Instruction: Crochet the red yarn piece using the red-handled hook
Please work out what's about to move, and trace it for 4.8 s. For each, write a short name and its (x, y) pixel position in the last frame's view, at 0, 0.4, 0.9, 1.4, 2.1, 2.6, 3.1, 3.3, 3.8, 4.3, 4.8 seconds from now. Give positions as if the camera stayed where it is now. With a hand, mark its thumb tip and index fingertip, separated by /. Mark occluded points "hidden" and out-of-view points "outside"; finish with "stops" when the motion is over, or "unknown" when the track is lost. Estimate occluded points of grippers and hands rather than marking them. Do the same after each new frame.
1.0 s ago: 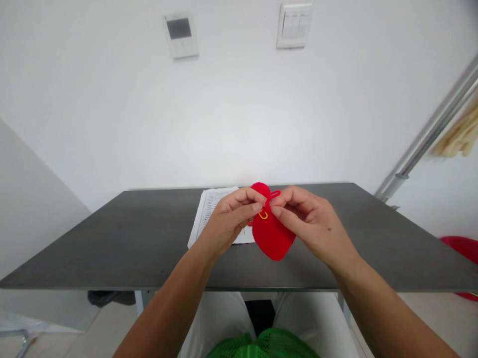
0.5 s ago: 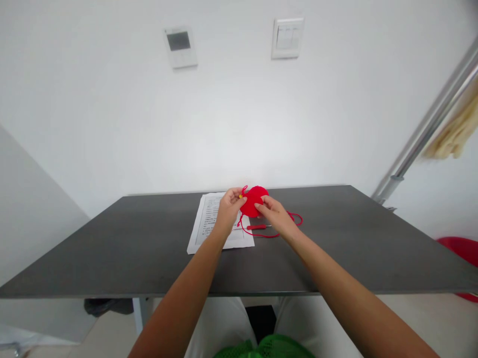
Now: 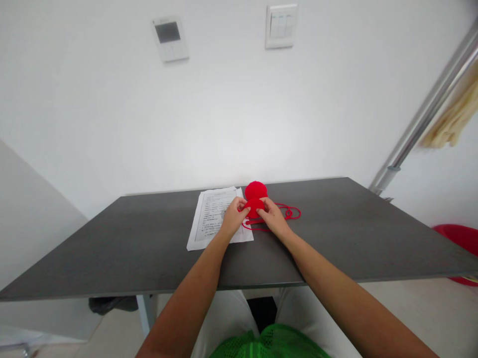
red crochet piece with yellow stitch marker: (254, 208) (248, 204) (244, 207) (244, 211) (248, 215) stops
left hand: (250, 208)/(248, 205) (248, 203)/(244, 204) (243, 203)/(235, 201) (250, 211)/(245, 207) (251, 209)/(248, 209) stops
right hand: (255, 210)/(255, 205) (249, 211)/(248, 214) (250, 212)/(253, 220) (254, 209)/(256, 209) (251, 211)/(254, 215) stops

